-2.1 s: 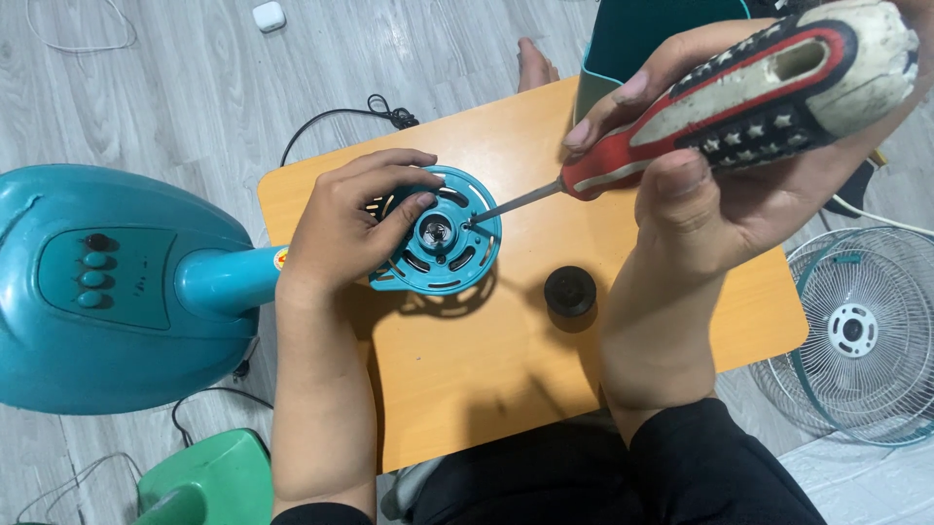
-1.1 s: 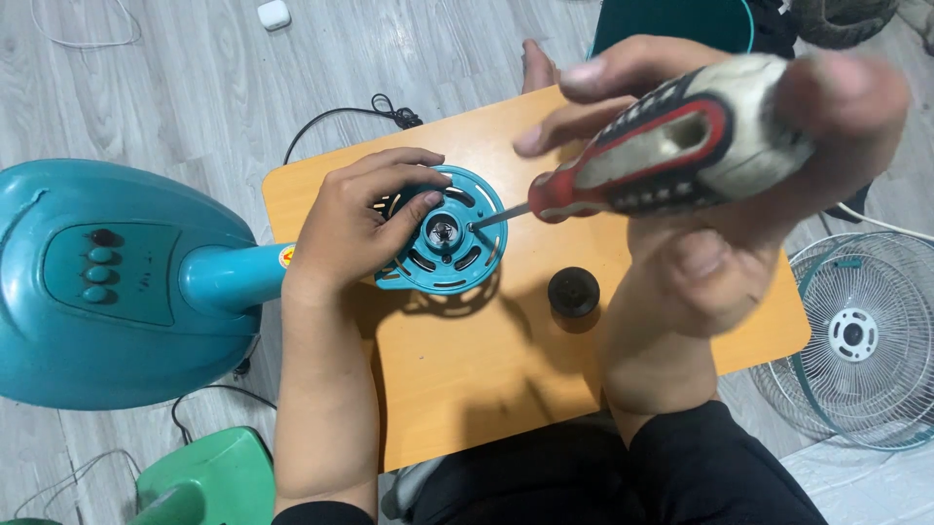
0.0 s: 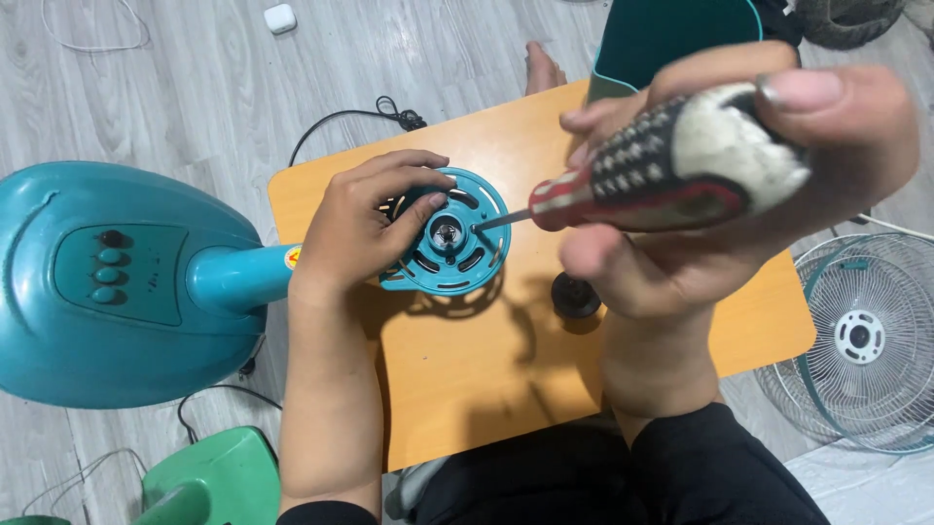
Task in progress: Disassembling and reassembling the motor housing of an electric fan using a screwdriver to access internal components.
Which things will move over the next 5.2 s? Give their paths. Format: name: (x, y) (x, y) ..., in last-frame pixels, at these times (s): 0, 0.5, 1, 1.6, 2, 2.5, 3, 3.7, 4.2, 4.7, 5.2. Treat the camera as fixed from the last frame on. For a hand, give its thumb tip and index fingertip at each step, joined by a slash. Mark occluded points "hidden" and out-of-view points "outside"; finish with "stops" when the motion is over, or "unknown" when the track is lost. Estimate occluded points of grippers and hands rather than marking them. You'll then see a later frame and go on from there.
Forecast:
stars-and-stripes screwdriver: (642, 175) (651, 193) (672, 179) (667, 144) (674, 158) (693, 165) (685, 181) (678, 169) (677, 162) (675, 185) (606, 150)
right hand: (563, 239)/(790, 91) (699, 251)/(812, 88) (621, 235)/(833, 85) (641, 195)/(873, 64) (687, 205)/(929, 83) (747, 213)/(856, 26) (766, 195)/(861, 61) (725, 219)/(862, 21) (673, 198)/(845, 38) (649, 257)/(788, 83) (641, 249)/(665, 29)

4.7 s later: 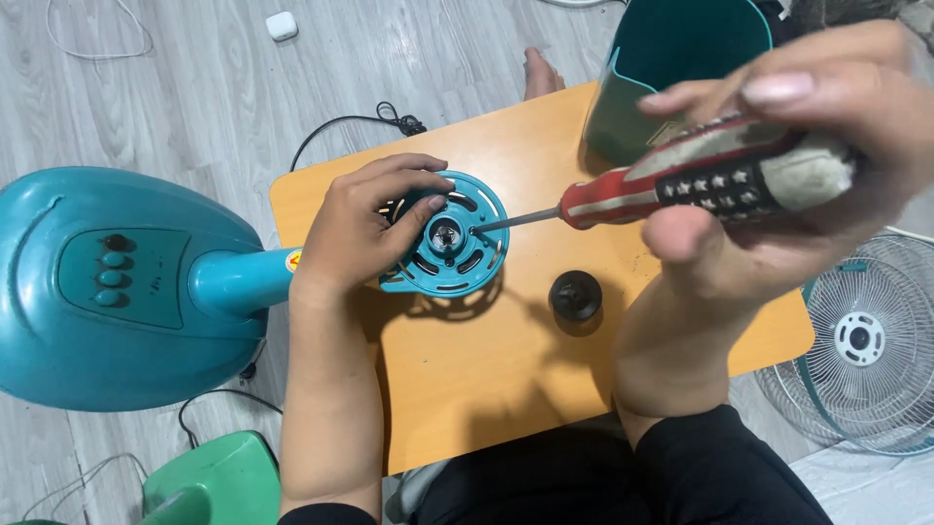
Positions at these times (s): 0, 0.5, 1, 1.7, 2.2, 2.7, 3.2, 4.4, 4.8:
stars-and-stripes screwdriver: (671, 182) hidden (469, 244) (511, 176) (613, 195) (602, 200) (610, 180) outside (682, 238)
teal electric fan body with motor: (251, 280) (250, 281) (244, 289) (244, 285) (245, 287) (247, 287) (249, 282) (278, 279) (279, 279)
left hand: (440, 204)/(446, 186) (446, 204)/(453, 187) (442, 204)/(449, 188) (441, 207)/(444, 180) (444, 206)/(452, 190) (444, 206)/(451, 190) (446, 205)/(454, 188) (448, 192)/(455, 172) (440, 175)/(454, 161)
right hand: (647, 254)/(782, 79) (635, 243)/(657, 27) (515, 257)/(419, 133) (415, 172)/(464, 107) (596, 225)/(758, 103) (546, 238)/(717, 116) (554, 195)/(790, 106) (792, 259)/outside (641, 253)/(650, 204)

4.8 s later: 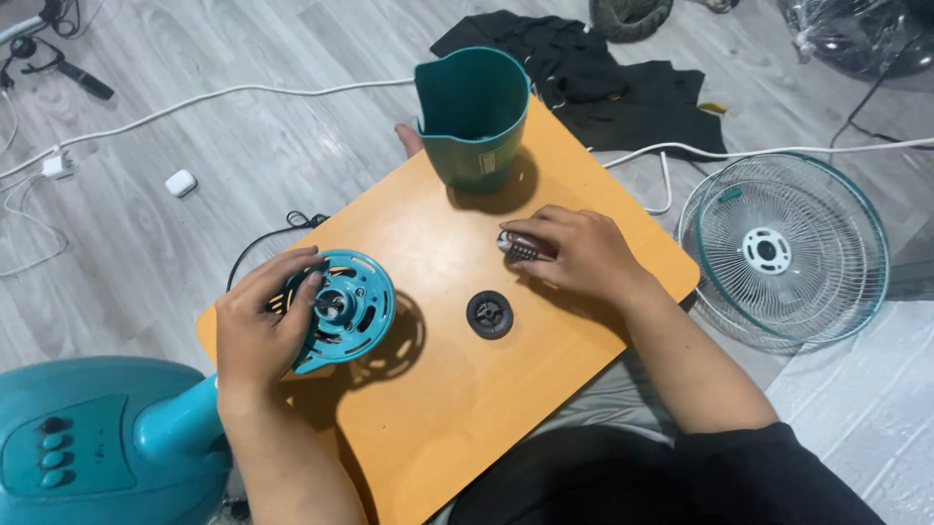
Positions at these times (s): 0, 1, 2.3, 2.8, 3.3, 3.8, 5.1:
stars-and-stripes screwdriver: (528, 246) (546, 287) stops
teal electric fan body with motor: (190, 416) (128, 454) (158, 390) (42, 442) (19, 461) outside (292, 336)
teal motor cover with green label: (473, 120) (473, 120) (473, 120) (420, 179) (434, 171) (455, 167) (468, 128)
left hand: (315, 271)/(322, 256) (298, 360)/(264, 282) (267, 367)/(196, 331) (98, 358)/(30, 385) outside outside (277, 312)/(197, 293)
right hand: (519, 267)/(508, 226) (366, 367)/(332, 306) (325, 336)/(232, 207) (367, 186)/(392, 130) (454, 217)/(428, 124) (488, 227)/(475, 121) (528, 245)/(567, 68)

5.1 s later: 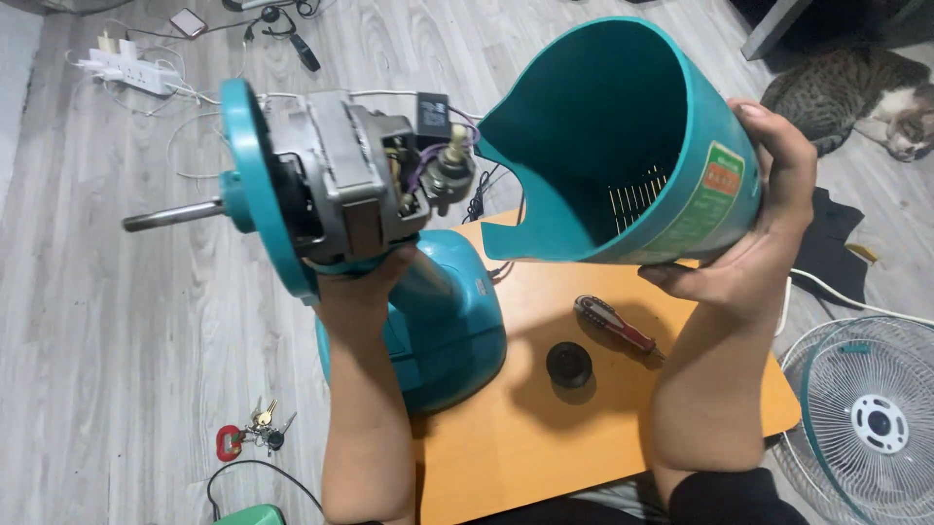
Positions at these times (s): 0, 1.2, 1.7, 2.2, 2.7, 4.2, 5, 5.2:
teal electric fan body with motor: (409, 277) (418, 279) (429, 269) (451, 273) (404, 261) (413, 282) (353, 175) (344, 171)
teal motor cover with green label: (628, 153) (641, 139) (627, 165) (613, 204) (598, 222) (652, 223) stops
left hand: (405, 253)/(359, 215) (411, 230)/(332, 98) (295, 188)/(276, 110) (316, 209)/(287, 69) (373, 285)/(327, 233) (437, 264)/(395, 228) (417, 262)/(387, 234) (428, 250)/(391, 214)
right hand: (647, 266)/(751, 118) (647, 228)/(735, 104) (631, 247)/(709, 114) (630, 257)/(660, 151) (620, 259)/(627, 183) (248, 273)/(191, 44) (223, 321)/(166, 151) (223, 285)/(166, 155)

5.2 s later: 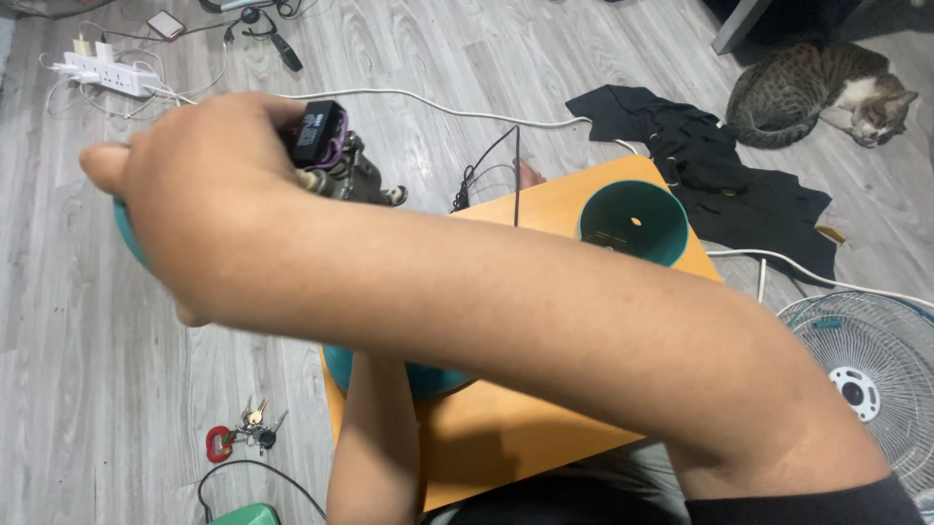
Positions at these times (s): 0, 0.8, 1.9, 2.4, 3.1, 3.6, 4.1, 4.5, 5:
teal electric fan body with motor: (339, 178) (400, 276) (394, 275) (402, 273) (406, 283) (406, 283) (391, 303) (402, 320) (411, 324)
teal motor cover with green label: (633, 223) (633, 223) (622, 241) (607, 239) (605, 394) (681, 247) (535, 185) (462, 182) (414, 200)
left hand: (419, 257)/(382, 222) (438, 268)/(398, 223) (368, 279)/(349, 222) (376, 275)/(348, 244) (574, 512)/(501, 307) (514, 438)/(474, 361) (305, 344)/(243, 259) (301, 340)/(290, 254) (325, 360)/(278, 266)
right hand: (218, 291)/(163, 161) (248, 298)/(187, 103) (595, 303)/(687, 203) (608, 303)/(673, 216) (586, 351)/(644, 428) (595, 316)/(715, 327) (498, 221)/(590, 106) (485, 283)/(558, 138) (487, 297)/(559, 138)

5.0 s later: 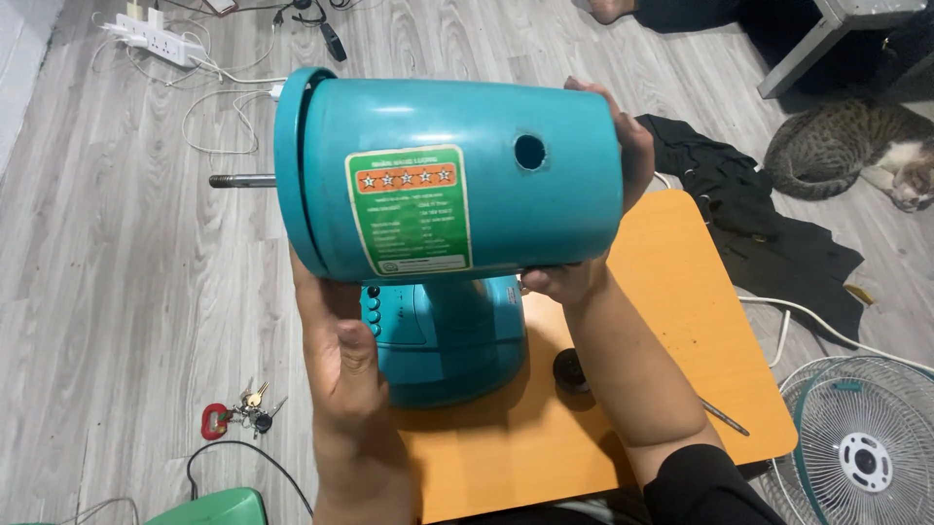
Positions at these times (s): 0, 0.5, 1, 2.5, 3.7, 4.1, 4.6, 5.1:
teal motor cover with green label: (464, 178) (474, 168) (467, 172) (472, 176) (475, 178) (476, 175) (474, 174) (426, 200)
left hand: (359, 321)/(322, 223) (368, 296)/(337, 217) (357, 292)/(335, 226) (376, 294)/(343, 229) (495, 319)/(322, 233) (537, 273)/(356, 277) (519, 273)/(342, 271) (529, 292)/(318, 296)
right hand: (524, 284)/(627, 128) (534, 263)/(634, 115) (531, 275)/(630, 120) (528, 277)/(627, 129) (542, 271)/(620, 120) (590, 237)/(582, 188) (584, 261)/(615, 116) (603, 319)/(586, 162)

